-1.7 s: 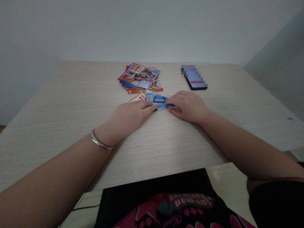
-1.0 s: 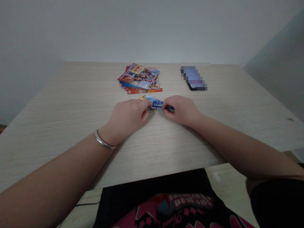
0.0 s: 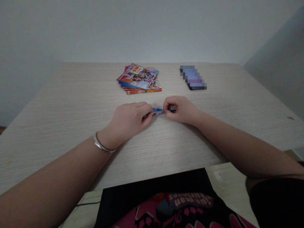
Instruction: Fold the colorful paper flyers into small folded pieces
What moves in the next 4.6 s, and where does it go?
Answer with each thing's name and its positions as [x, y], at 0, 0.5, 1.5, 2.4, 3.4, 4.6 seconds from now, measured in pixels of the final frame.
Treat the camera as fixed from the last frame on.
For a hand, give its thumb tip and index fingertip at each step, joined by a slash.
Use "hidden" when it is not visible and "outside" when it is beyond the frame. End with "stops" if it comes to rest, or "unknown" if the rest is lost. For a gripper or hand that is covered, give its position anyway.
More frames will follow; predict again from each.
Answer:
orange and blue paper flyer: [157, 111] [153, 111] [152, 110] [153, 110] [151, 108] [154, 108]
left hand: [150, 113]/[146, 119] [146, 112]/[141, 118] [145, 109]/[145, 112] [150, 116]/[148, 118] [143, 118]/[141, 120] [147, 116]/[149, 108]
right hand: [167, 113]/[166, 113] [172, 112]/[171, 111] [170, 110]/[170, 112] [163, 114]/[160, 115] [171, 113]/[174, 110] [179, 103]/[176, 105]

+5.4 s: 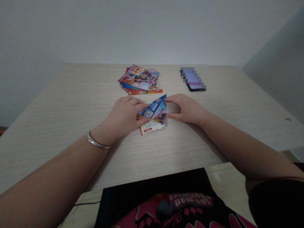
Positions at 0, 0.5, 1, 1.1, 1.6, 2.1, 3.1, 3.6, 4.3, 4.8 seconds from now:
orange and blue paper flyer: [154, 115] [156, 114] [163, 110] [162, 110] [159, 106] [160, 109] [159, 109] [160, 108] [162, 104] [160, 104]
left hand: [149, 117]/[148, 107] [150, 118]/[148, 110] [149, 111]/[155, 100] [147, 111]/[157, 100] [138, 107]/[143, 101] [139, 112]/[144, 106] [142, 112]/[143, 109] [143, 112]/[144, 112] [144, 115]/[145, 111] [143, 116]/[145, 114]
right hand: [165, 117]/[162, 103] [162, 122]/[156, 108] [176, 103]/[170, 98] [177, 102]/[173, 99] [177, 106]/[172, 104] [182, 111]/[172, 107] [178, 107]/[173, 103] [177, 106]/[173, 108] [179, 104]/[172, 101] [169, 120]/[164, 117]

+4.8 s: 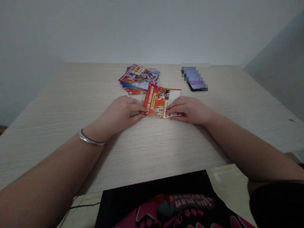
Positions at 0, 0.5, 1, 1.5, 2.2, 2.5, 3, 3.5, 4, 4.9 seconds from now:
left hand: [144, 114]/[146, 113] [146, 118]/[150, 115] [152, 126]/[155, 116] [153, 128]/[158, 114] [154, 126]/[158, 110] [154, 128]/[158, 115] [155, 132]/[161, 117] [153, 133]/[158, 117] [155, 132]/[157, 116] [152, 133]/[157, 115]
right hand: [171, 119]/[166, 116] [174, 113]/[172, 114] [170, 105]/[177, 108] [169, 106]/[174, 108] [169, 104]/[173, 105] [169, 103]/[172, 104] [164, 113]/[167, 112] [165, 109]/[169, 110] [165, 109]/[168, 109] [164, 110]/[166, 111]

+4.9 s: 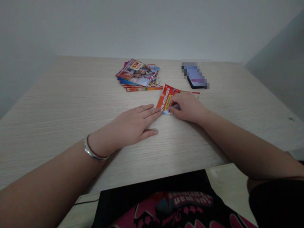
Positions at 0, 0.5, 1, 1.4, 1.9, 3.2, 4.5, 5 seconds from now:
orange and blue paper flyer: [170, 100] [170, 100] [170, 100] [170, 99] [172, 98] [168, 96] stops
left hand: [157, 133]/[161, 113] [158, 132]/[160, 112] [157, 127]/[156, 115] [155, 122]/[159, 112] [160, 127]/[161, 114] [166, 127]/[167, 113] [167, 126]/[170, 109] [168, 125]/[171, 109]
right hand: [168, 108]/[170, 109] [169, 107]/[170, 108] [170, 108]/[171, 108] [171, 108]/[171, 108] [170, 105]/[172, 106] [177, 99]/[176, 91] [177, 97]/[179, 97] [172, 101]/[176, 98]

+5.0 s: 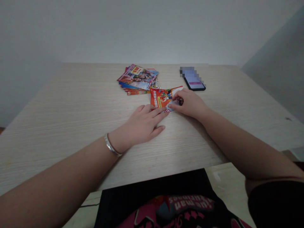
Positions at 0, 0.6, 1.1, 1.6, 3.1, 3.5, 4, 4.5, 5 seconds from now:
orange and blue paper flyer: [164, 99] [165, 99] [168, 100] [168, 101] [162, 100] [162, 100] [160, 103] [160, 106] [160, 106]
left hand: [165, 127]/[168, 113] [165, 128]/[167, 114] [160, 128]/[161, 118] [154, 127]/[157, 121] [156, 115]/[155, 115] [154, 114]/[153, 113] [160, 114]/[156, 117] [156, 116]/[153, 122] [152, 116]/[150, 119]
right hand: [169, 105]/[173, 102] [173, 108]/[177, 102] [179, 106]/[185, 102] [182, 105]/[189, 104] [169, 114]/[165, 111] [168, 110]/[166, 111] [165, 113]/[163, 114] [170, 111]/[170, 112] [181, 98]/[181, 99]

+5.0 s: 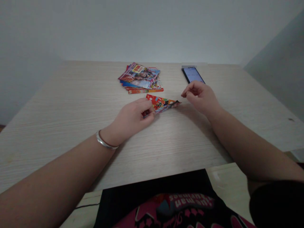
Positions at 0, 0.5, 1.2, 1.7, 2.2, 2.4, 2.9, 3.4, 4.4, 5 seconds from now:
orange and blue paper flyer: [161, 104] [160, 105] [162, 110] [165, 110] [168, 107] [168, 107] [167, 107] [161, 101] [161, 107] [156, 111]
left hand: [153, 113]/[150, 117] [154, 111]/[155, 113] [154, 119]/[150, 121] [151, 121]/[147, 122] [149, 121]/[145, 122] [150, 120]/[144, 122] [140, 117]/[138, 119] [149, 114]/[154, 110] [158, 118]/[158, 110] [154, 119]/[153, 113]
right hand: [183, 95]/[183, 97] [166, 109]/[163, 109] [167, 106]/[172, 110] [172, 101]/[179, 104] [176, 99]/[183, 102] [177, 98]/[184, 101] [179, 98]/[183, 102] [178, 108]/[173, 112] [169, 110]/[164, 102] [172, 112]/[167, 105]

